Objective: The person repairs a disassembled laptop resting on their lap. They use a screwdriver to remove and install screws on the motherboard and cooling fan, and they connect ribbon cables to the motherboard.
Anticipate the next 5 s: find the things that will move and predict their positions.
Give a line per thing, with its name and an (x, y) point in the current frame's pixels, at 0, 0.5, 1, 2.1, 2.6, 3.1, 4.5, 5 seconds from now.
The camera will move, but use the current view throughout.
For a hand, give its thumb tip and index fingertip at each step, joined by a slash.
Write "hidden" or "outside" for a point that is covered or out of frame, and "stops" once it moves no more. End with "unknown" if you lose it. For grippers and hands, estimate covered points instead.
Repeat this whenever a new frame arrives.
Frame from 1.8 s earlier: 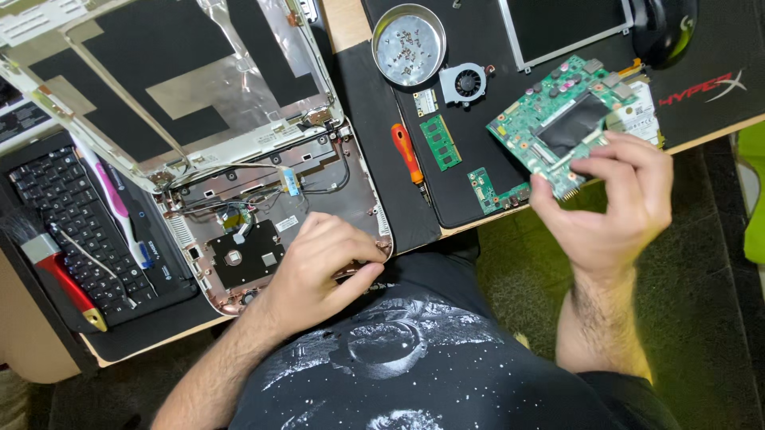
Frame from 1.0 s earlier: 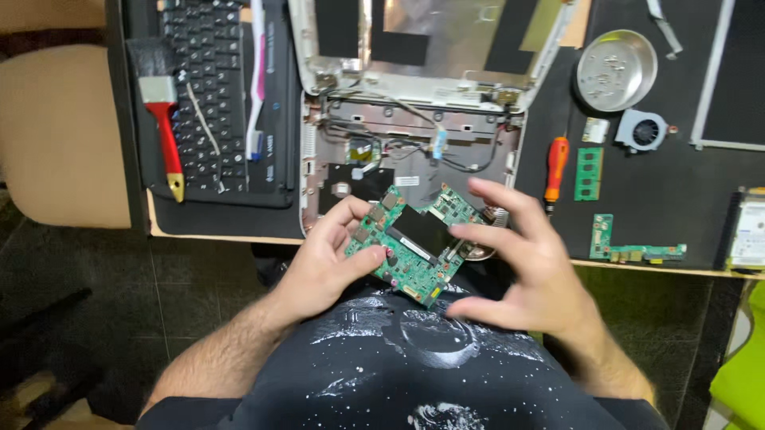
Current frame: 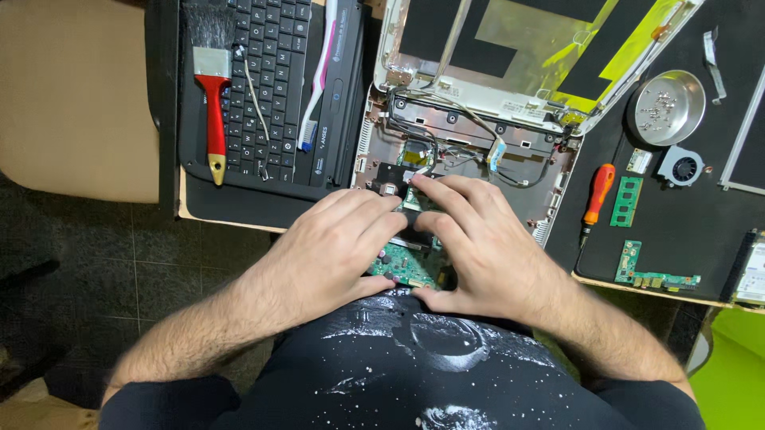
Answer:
green laptop motherboard: (409, 236) (386, 238) (388, 235) (403, 194) (408, 188) stops
black cables with white connectors: (440, 153) (422, 141) (427, 144) (448, 125) (448, 123) (449, 114) (423, 142) (424, 141)
left hand: (392, 291)/(401, 225) (370, 292)/(369, 226) (370, 287)/(371, 224) (386, 246)/(391, 182) (393, 240)/(399, 177) (397, 238)/(401, 179) (411, 224)/(411, 172) (411, 226)/(409, 171)
right hand: (409, 289)/(423, 226) (465, 151)/(425, 136) (467, 151)/(457, 156) (465, 128)/(458, 124) (459, 126)/(454, 122) (457, 116)/(454, 115) (441, 145)/(434, 137) (447, 149)/(432, 137)

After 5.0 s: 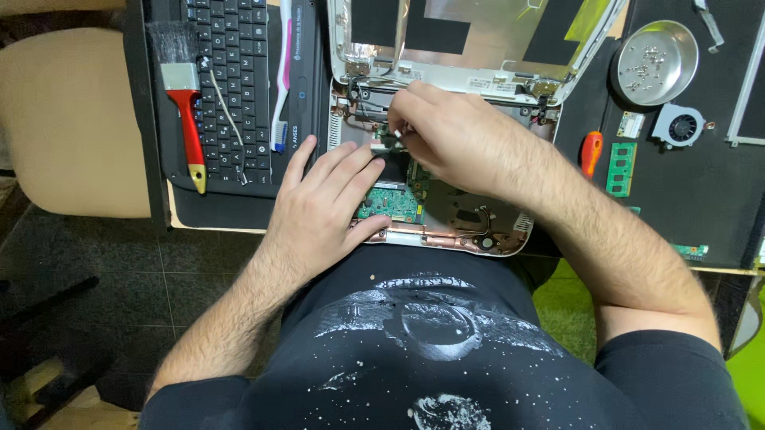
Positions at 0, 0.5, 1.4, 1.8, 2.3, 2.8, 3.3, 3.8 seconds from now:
small L-shaped green circuit board: (681, 250) (681, 250) (632, 236) (673, 217) (698, 218) stops
black cables with white connectors: (392, 131) (407, 156) stops
left hand: (389, 218)/(379, 163) (394, 205)/(371, 187) (418, 212)/(402, 218) (396, 214)/(378, 219) (342, 211)/(333, 208) (347, 211)/(329, 203) (341, 219)/(320, 202) (342, 215)/(328, 199)
right hand: (417, 137)/(400, 126) (441, 206)/(405, 141) (615, 243)/(644, 229) (641, 228)/(660, 220) (422, 230)/(419, 208) (416, 227)/(413, 208) (421, 224)/(415, 210) (416, 215)/(414, 204)

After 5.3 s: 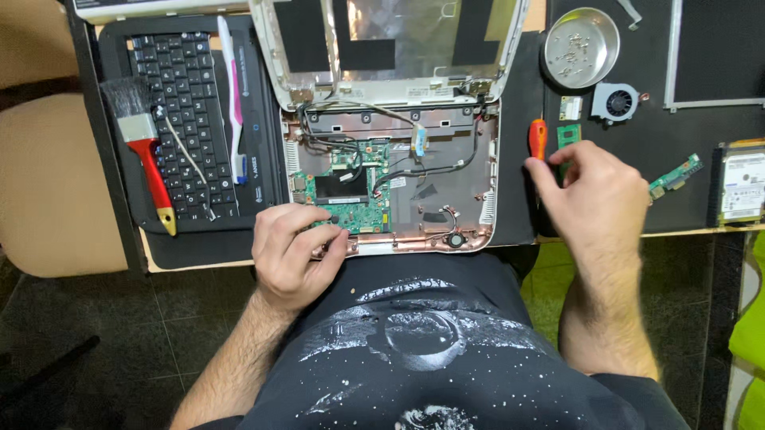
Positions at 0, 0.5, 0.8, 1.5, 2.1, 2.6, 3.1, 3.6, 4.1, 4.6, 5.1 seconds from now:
orange-handled screwdriver: (537, 143) (632, 124) (561, 100) (536, 192) (599, 148) (567, 137) (584, 145) (439, 200) (425, 205) (428, 205) (425, 211)
round metal dish of screws: (581, 49) (581, 49) (578, 49) (538, 132) (532, 143) stops
left hand: (344, 226)/(335, 229) (347, 228)/(336, 230) (347, 228)/(336, 231) (349, 226)/(342, 231) (353, 224)/(344, 230) (352, 225)/(345, 230) (381, 263)/(352, 249) (379, 236)/(358, 222) (370, 221)/(365, 225) stops
right hand: (531, 161)/(557, 165) (603, 153)/(610, 132) (569, 107)/(564, 87) (531, 172)/(532, 171) (568, 150)/(566, 146) (543, 127)/(580, 117) (561, 133)/(600, 128) (423, 206)/(456, 177) (410, 212)/(438, 187) stops

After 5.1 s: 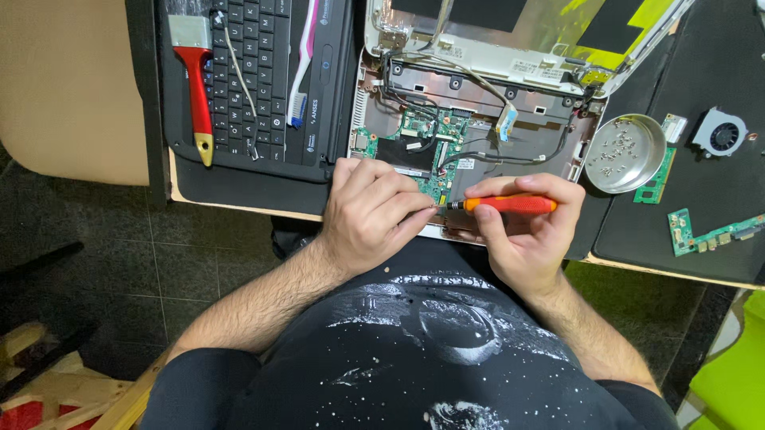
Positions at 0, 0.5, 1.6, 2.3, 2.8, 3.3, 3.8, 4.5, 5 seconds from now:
orange-handled screwdriver: (512, 205) (503, 212) (477, 223) (449, 214) (437, 206) hidden hidden hidden hidden
left hand: (436, 199)/(432, 203) (434, 198)/(429, 202) (428, 235)/(415, 216) (428, 238)/(421, 216) (433, 241)/(430, 214) (433, 238)/(418, 220) (431, 243)/(423, 220) (429, 236)/(409, 221) (429, 234)/(405, 223)
right hand: (478, 206)/(520, 186) (466, 214)/(510, 187) (445, 214)/(475, 188) (442, 218)/(448, 210) (459, 221)/(464, 234) (456, 224)/(465, 244) (454, 221)/(457, 236) (449, 234)/(438, 230) (447, 229)/(440, 232)

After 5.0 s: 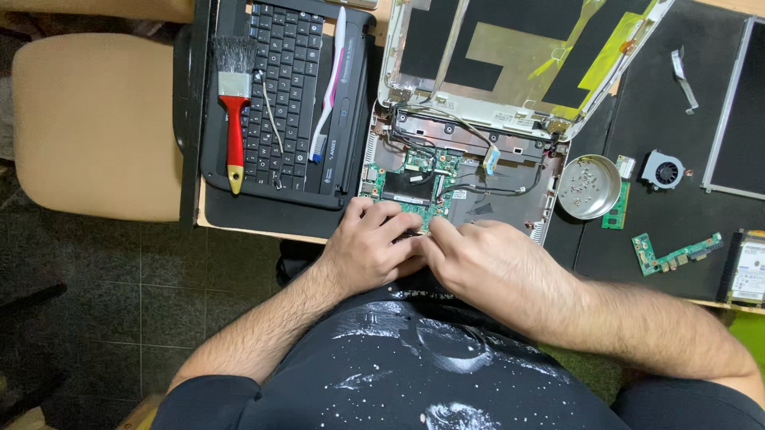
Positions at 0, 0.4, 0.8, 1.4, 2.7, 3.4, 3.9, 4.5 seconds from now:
orange-handled screwdriver: hidden hidden hidden (523, 283) (652, 209) (669, 213) (663, 212) (655, 211)
left hand: (432, 251)/(411, 243) (433, 254)/(414, 243) (437, 253)/(422, 239) (440, 256)/(440, 236) (423, 239)/(415, 227) stops
right hand: (448, 247)/(442, 249) (459, 247)/(446, 248) (439, 250)/(445, 243) (494, 283)/(498, 274) (639, 190)/(642, 197) (664, 191)/(660, 203) (655, 190)/(652, 200) (647, 188)/(648, 198)

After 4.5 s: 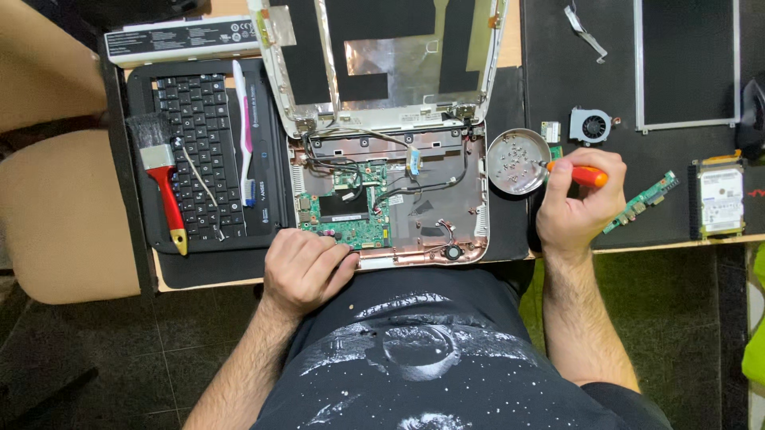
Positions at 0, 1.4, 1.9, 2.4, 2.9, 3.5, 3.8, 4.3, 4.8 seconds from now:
orange-handled screwdriver: (580, 174) (432, 237) (429, 240) (428, 242) (432, 245) (431, 243) (427, 239) (432, 233) (357, 242)
left hand: (358, 253)/(348, 249) (360, 241)/(363, 230) (364, 242)/(365, 235) (362, 242)/(360, 237) (361, 244)/(360, 238) (365, 245)/(364, 238) (362, 243)/(364, 237) (363, 246)/(350, 228) (314, 274)/(291, 264)
right hand: (564, 155)/(572, 163) (410, 238)/(425, 233) (406, 241)/(421, 236) (406, 244)/(421, 238) (410, 247)/(425, 240) (408, 245)/(424, 238) (406, 242)/(423, 232) (403, 239)/(431, 222) (338, 254)/(347, 219)

